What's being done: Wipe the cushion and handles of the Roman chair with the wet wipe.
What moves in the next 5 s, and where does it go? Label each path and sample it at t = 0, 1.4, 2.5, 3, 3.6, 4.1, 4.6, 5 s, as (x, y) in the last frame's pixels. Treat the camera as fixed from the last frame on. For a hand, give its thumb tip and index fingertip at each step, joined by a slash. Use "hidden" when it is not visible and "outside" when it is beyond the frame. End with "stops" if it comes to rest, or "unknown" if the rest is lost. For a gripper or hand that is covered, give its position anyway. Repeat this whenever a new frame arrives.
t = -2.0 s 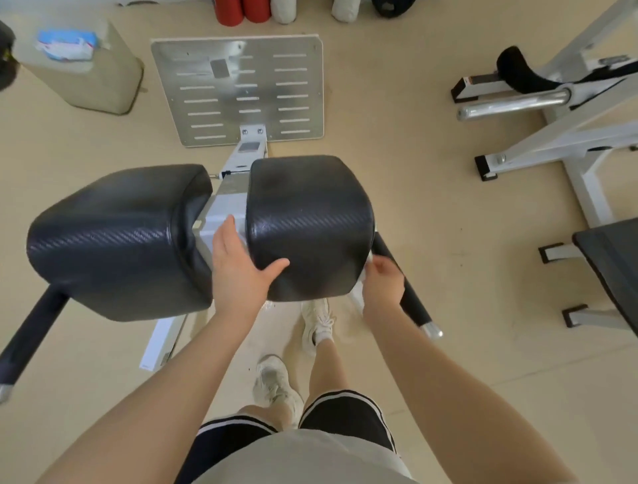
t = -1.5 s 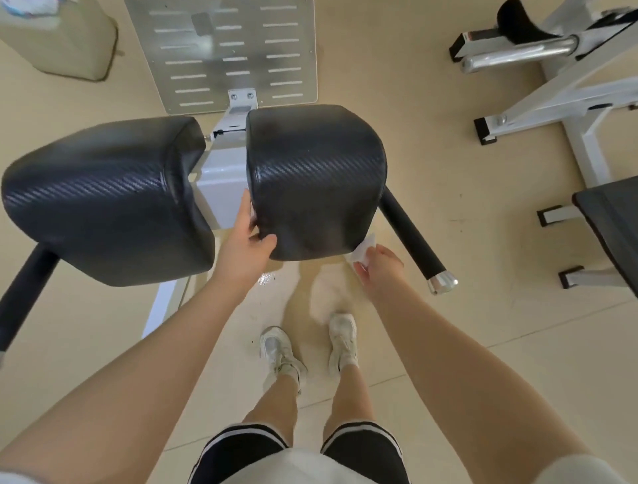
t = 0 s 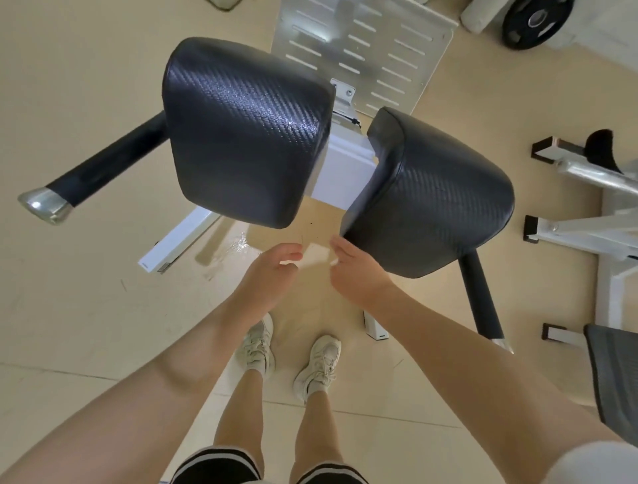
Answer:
white wet wipe: (315, 255) (524, 282) (459, 251) (466, 257) (507, 298) (528, 297) (521, 297) (511, 302)
left hand: (289, 265)/(303, 243) (508, 276)/(499, 280) (468, 280)/(470, 272) (463, 284)/(461, 280) (511, 294)/(499, 278) (519, 271)/(505, 263) (515, 284)/(503, 291) (468, 278)/(474, 285)
right hand: (344, 289)/(345, 283) (541, 279)/(549, 279) (456, 246)/(460, 251) (477, 258)/(474, 248) (514, 319)/(503, 304) (555, 285)/(554, 277) (536, 277)/(522, 276) (533, 282)/(533, 290)

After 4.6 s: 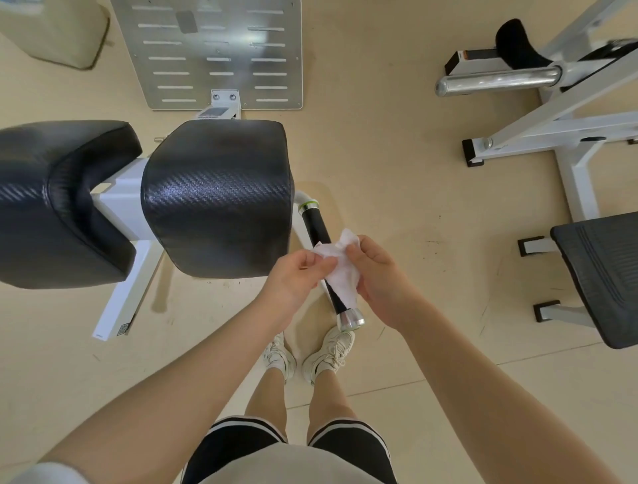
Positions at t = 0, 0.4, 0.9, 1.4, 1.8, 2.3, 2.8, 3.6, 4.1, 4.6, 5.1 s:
white wet wipe: (342, 266) (355, 269) (339, 267) (340, 257) (332, 281) (321, 275) (329, 240) (303, 239) (342, 217) (364, 320) (339, 265)
left hand: (332, 257)/(328, 265) (297, 265)/(303, 270) (323, 255)/(325, 257) (288, 259)/(298, 259) (302, 277)/(308, 280) (291, 278)/(298, 277) (294, 260)/(303, 255) (274, 223)/(290, 201) (293, 246)/(310, 224) (316, 287)/(329, 256) (308, 288)/(325, 264)
right hand: (346, 243)/(335, 246) (372, 241)/(370, 250) (355, 235)/(343, 241) (391, 245)/(383, 248) (385, 258)/(390, 247) (329, 273)/(343, 256) (342, 241)/(347, 249) (314, 231)/(302, 224) (362, 221)/(350, 218) (363, 319)/(357, 319) (342, 278)/(333, 283)

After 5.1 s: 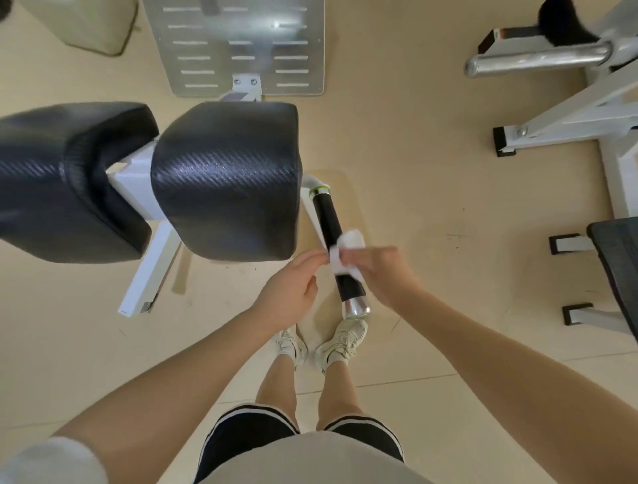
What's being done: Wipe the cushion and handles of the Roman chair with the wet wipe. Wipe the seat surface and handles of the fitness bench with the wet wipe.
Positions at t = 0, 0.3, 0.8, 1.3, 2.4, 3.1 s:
white wet wipe: (347, 252) (353, 320) outside outside outside outside
left hand: (313, 273)/(333, 250) (324, 261)/(340, 260) (631, 268)/(616, 272) outside outside outside
right hand: (350, 266)/(341, 270) (369, 297)/(345, 308) outside outside outside outside

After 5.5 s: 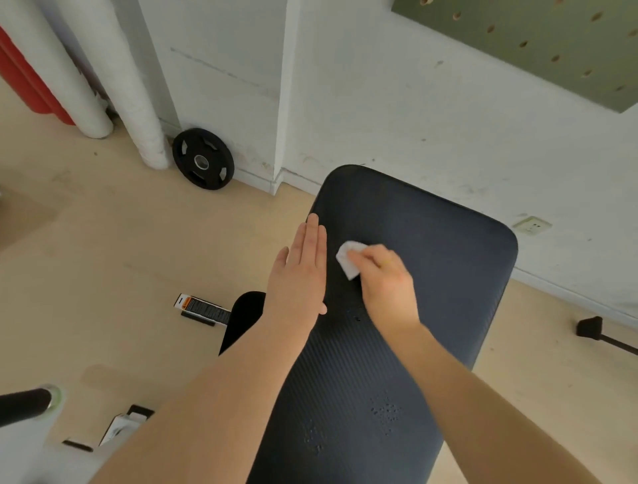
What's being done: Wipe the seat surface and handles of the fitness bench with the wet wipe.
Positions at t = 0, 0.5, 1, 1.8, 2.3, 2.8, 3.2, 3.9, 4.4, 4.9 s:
white wet wipe: (350, 257) (366, 250) (414, 198) (407, 272) (434, 242) (463, 220) (459, 261) (497, 219) (496, 254) (448, 351)
left hand: (325, 301)/(316, 218) (329, 301)/(321, 217) (373, 319)/(338, 236) (371, 319)/(339, 237) (372, 321)/(341, 238) (373, 318)/(342, 236) (385, 320)/(371, 244) (397, 344)/(388, 260) stops
right hand: (363, 275)/(356, 258) (384, 262)/(370, 252) (439, 205)/(419, 192) (414, 293)/(403, 284) (446, 255)/(433, 249) (475, 233)/(460, 226) (476, 267)/(465, 267) (504, 222)/(500, 222) (490, 260)/(497, 272) (468, 359)/(449, 355)

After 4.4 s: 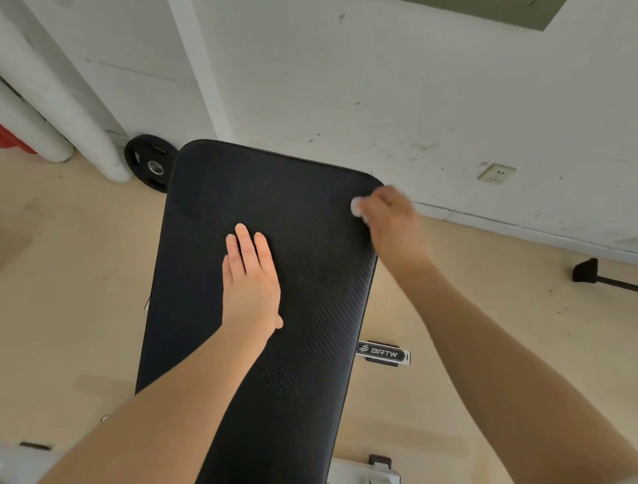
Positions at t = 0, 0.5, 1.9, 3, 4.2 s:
white wet wipe: (358, 207) (331, 313) (299, 244) (249, 225) (173, 254)
left hand: (283, 313)/(254, 229) (285, 316)/(257, 228) (192, 352)/(189, 271) (198, 348)/(185, 268) (156, 333)/(153, 281)
right hand: (354, 214)/(362, 225) (351, 319)/(334, 318) (309, 253)/(309, 239) (253, 228)/(252, 225) (177, 262)/(177, 255)

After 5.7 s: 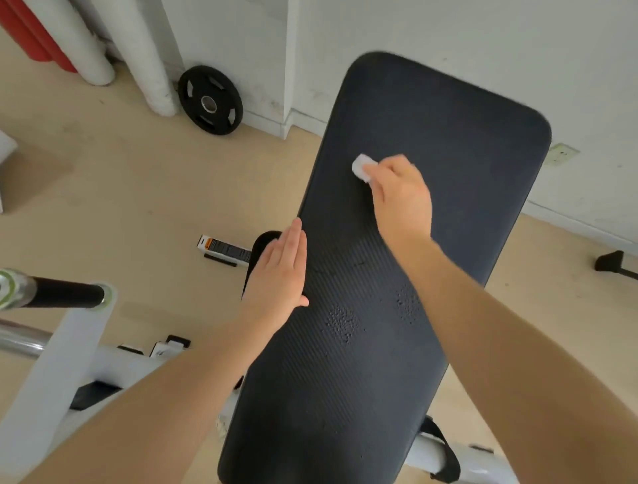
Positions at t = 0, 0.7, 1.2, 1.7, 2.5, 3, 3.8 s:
white wet wipe: (363, 167) (388, 175) (383, 211) (370, 284) (433, 244) (404, 320) (432, 328)
left hand: (304, 314)/(297, 237) (294, 332)/(289, 252) (305, 297)/(309, 231) (339, 307)/(328, 230) (372, 295)/(348, 227) (376, 322)/(349, 258) (389, 339)/(349, 276)
right hand: (368, 178)/(361, 178) (380, 169)/(394, 190) (372, 209)/(391, 230) (375, 293)/(358, 289) (420, 256)/(431, 267) (416, 331)/(396, 309) (447, 338)/(427, 333)

